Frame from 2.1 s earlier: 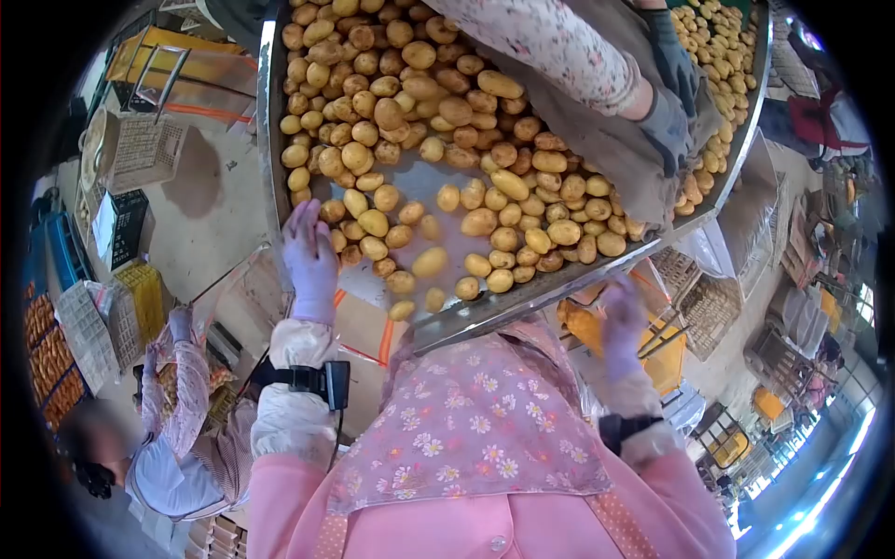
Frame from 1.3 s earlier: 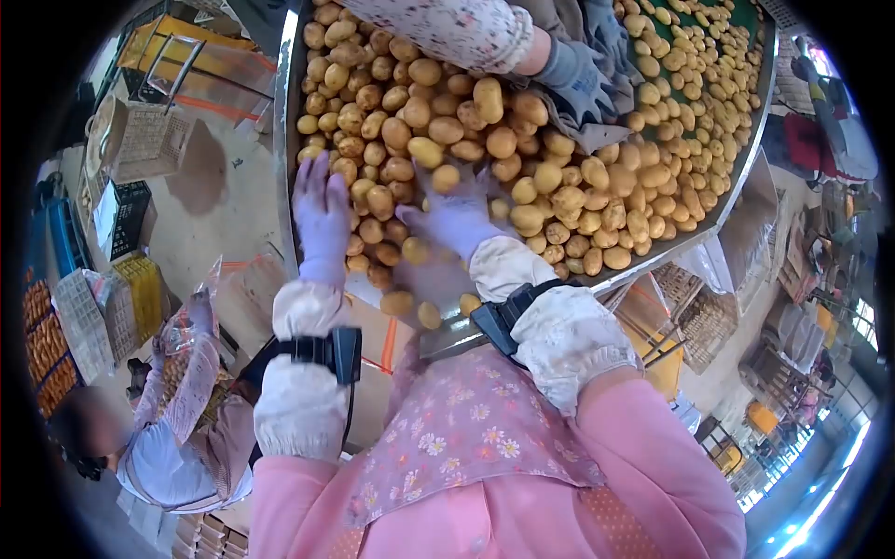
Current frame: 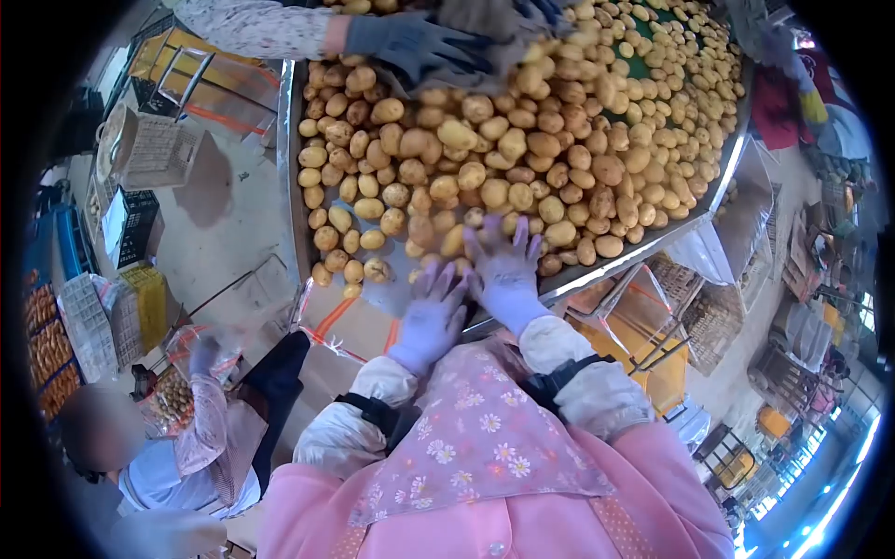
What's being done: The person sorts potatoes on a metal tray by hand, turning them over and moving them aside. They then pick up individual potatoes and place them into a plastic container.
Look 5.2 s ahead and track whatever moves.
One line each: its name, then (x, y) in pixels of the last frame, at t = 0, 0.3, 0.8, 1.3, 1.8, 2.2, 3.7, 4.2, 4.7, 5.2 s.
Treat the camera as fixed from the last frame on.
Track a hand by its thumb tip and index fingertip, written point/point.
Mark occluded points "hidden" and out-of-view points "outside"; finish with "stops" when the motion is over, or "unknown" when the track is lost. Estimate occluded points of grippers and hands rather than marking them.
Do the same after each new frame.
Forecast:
pile of yellow potatoes: (489, 161) (483, 148) (488, 148) (490, 158) (507, 151) (513, 144) (498, 163) (505, 188) (533, 149) (516, 137)
left hand: (457, 308)/(466, 279) (364, 280)/(356, 255) (405, 209)/(395, 184) (379, 290)/(371, 261) (438, 296)/(420, 263) (460, 257)/(468, 231) (408, 274)/(395, 251) (467, 309)/(470, 272) (419, 265)/(392, 220) (412, 206)/(410, 165)
right hand: (469, 272)/(470, 230) (435, 216)/(453, 173) (510, 288)/(509, 252) (549, 266)/(543, 256) (476, 279)/(468, 260) (716, 346)/(703, 330) (663, 308)/(660, 292) (466, 301)/(470, 264) (550, 281)/(548, 258) (455, 224)/(433, 208)

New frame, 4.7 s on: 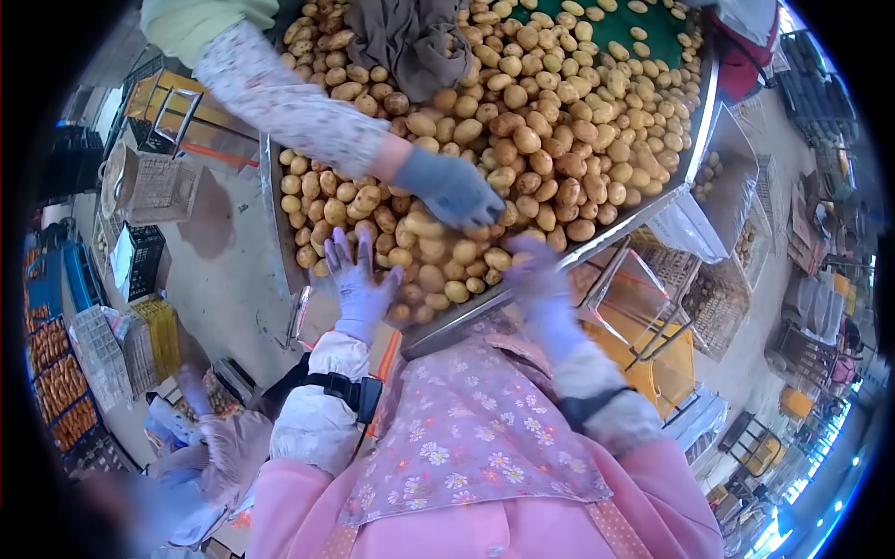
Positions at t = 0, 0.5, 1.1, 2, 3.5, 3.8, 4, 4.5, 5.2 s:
pile of yellow potatoes: (489, 147) (471, 137) (463, 144) (438, 153) (453, 165) (450, 168) (452, 164) (448, 151) (440, 155)
small yellow potato: hidden hidden hidden hidden (504, 269) (704, 292) hidden hidden hidden
left hand: (394, 270)/(364, 228) (382, 214)/(376, 177) (379, 139)/(377, 107) (337, 241)/(331, 220) (440, 277)/(434, 246) (407, 325)/(413, 298) (370, 282)/(363, 257) (344, 263)/(332, 239) (347, 316)/(339, 291)
right hand: (517, 269)/(514, 248) (422, 226)/(401, 214) (409, 175)/(392, 149) (389, 217)/(394, 170) (535, 275)/(520, 260) (699, 292)/(686, 278) (538, 260)/(540, 234) (418, 243)/(407, 200) (451, 259)/(443, 218)

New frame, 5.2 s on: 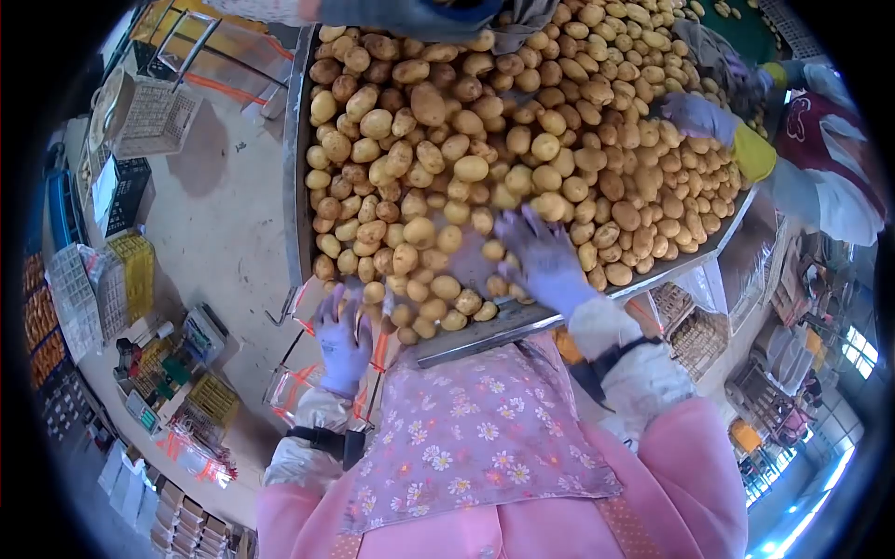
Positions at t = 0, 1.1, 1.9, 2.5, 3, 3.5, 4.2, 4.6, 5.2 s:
pile of yellow potatoes: (503, 161) (523, 178) (539, 154) (540, 164) (549, 170) (553, 163) (547, 140) (539, 147) (526, 134)
small yellow potato: hidden hidden hidden (584, 344) (626, 353) hidden hidden hidden hidden
left hand: (367, 317)/(362, 290) (428, 284)/(424, 259) (399, 202)/(392, 172) (445, 221)/(454, 203) (475, 354)/(490, 325) (385, 236)/(393, 207) (397, 252)/(379, 217) (452, 320)/(458, 289) (416, 223)/(400, 181)
right hand: (493, 279)/(491, 232) (514, 317)/(511, 292) (467, 230)/(457, 205) (575, 338)/(581, 328) (616, 350)/(629, 336) (490, 259)/(488, 234) (723, 348)/(736, 336) (502, 282)/(513, 244) (471, 279)/(461, 235)

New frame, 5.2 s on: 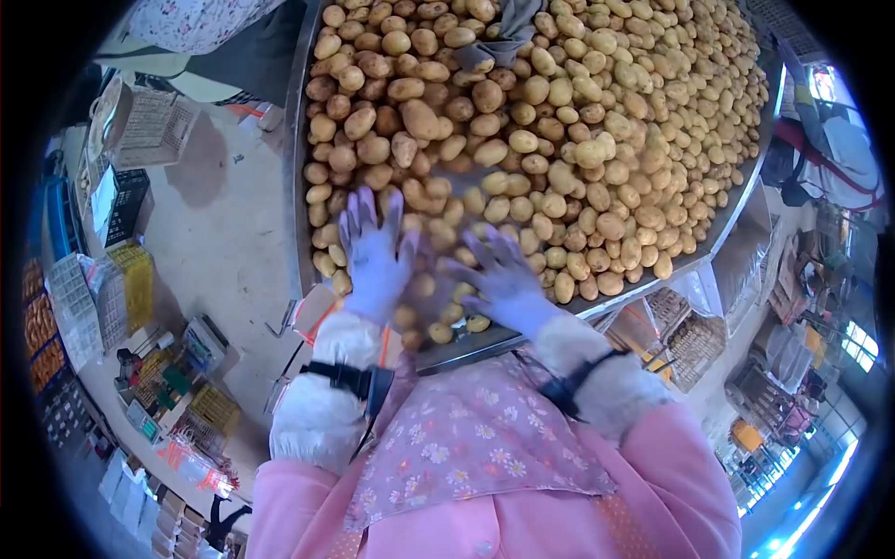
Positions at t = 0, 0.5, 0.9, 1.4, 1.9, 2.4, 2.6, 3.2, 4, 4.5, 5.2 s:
pile of yellow potatoes: (517, 147) (509, 153) (519, 161) (524, 171) (524, 194) (520, 179) (522, 172) (520, 177) (527, 166) (535, 164) (526, 171)
left hand: (412, 235)/(396, 195) (372, 325)/(371, 294) (390, 259)/(397, 236) (374, 286)/(378, 259) (464, 331)/(472, 309) (377, 330)/(381, 306) (376, 269)/(364, 240) (346, 252)/(332, 229) (440, 296)/(442, 264) (425, 270)/(412, 234) (398, 300)/(392, 274)
right hand: (466, 289)/(456, 246) (493, 248)/(496, 203) (499, 273)/(489, 238) (440, 271)/(422, 251) (680, 340)/(702, 336) (468, 275)/(472, 228) (436, 287)/(445, 241) (503, 324)/(503, 294) (455, 274)/(459, 238) (452, 301)/(443, 260) (441, 282)/(439, 268)

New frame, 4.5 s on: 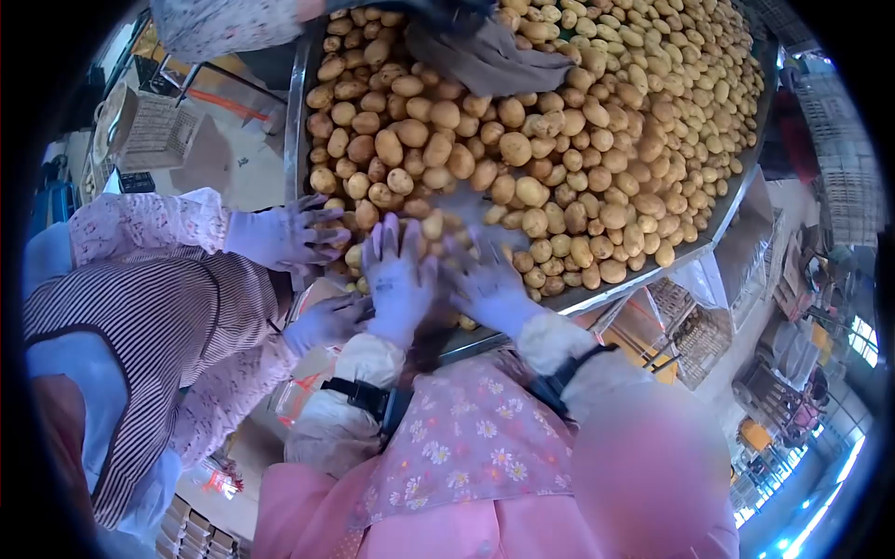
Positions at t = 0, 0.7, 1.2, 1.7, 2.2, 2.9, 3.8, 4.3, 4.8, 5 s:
pile of yellow potatoes: (531, 154) (523, 160) (524, 155) (514, 168) (520, 166) (516, 156) (521, 167) (518, 165) (533, 155) (529, 157)
left hand: (425, 260)/(412, 224) (398, 290)/(392, 264) (472, 293)/(469, 251) (376, 313)/(369, 282) (415, 309)/(409, 281) (435, 307)/(431, 275) (402, 309)/(395, 280) (400, 322)/(405, 299) (421, 250)/(427, 227) (482, 314)/(490, 280)
right hand: (452, 293)/(443, 251) (442, 274)/(439, 260) (619, 328)/(633, 302) (463, 264)/(464, 225) (486, 291)/(484, 254) (507, 286)/(510, 245) (503, 276)/(491, 253) (652, 315)/(654, 304) (496, 283)/(505, 250) (522, 303)/(516, 282)

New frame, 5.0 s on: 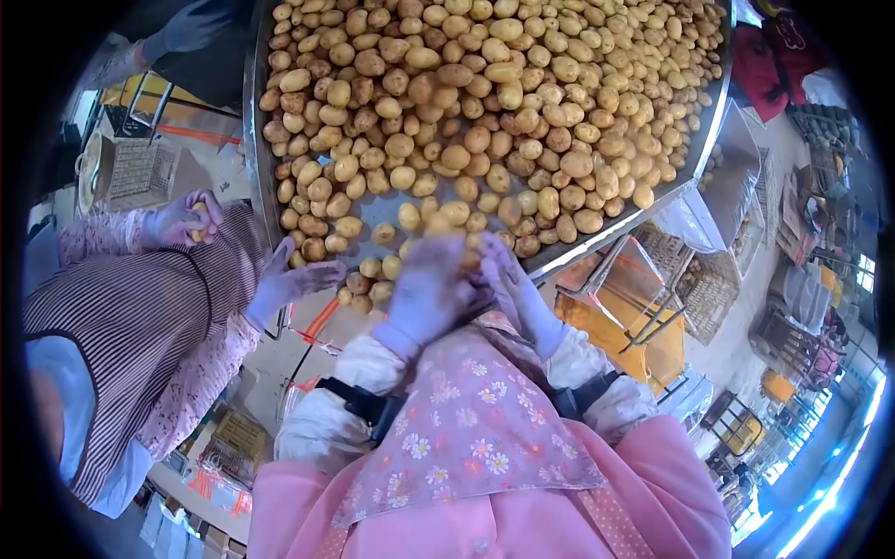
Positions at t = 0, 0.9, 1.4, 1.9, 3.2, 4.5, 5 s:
pile of yellow potatoes: (475, 119) (458, 112) (479, 96) (490, 113) (496, 104) (465, 90) (497, 102)
left hand: (454, 282)/(456, 246) (373, 299)/(362, 269) (455, 272)/(453, 253) (427, 233)/(433, 205) (390, 226)/(382, 193) (378, 212)/(373, 180) (512, 240)/(517, 218)
right hand: (494, 265)/(486, 246) (417, 192)/(424, 136) (466, 277)/(458, 245) (552, 248)/(556, 221) (467, 196)/(470, 173) (491, 249)/(477, 219) (549, 253)/(539, 240)

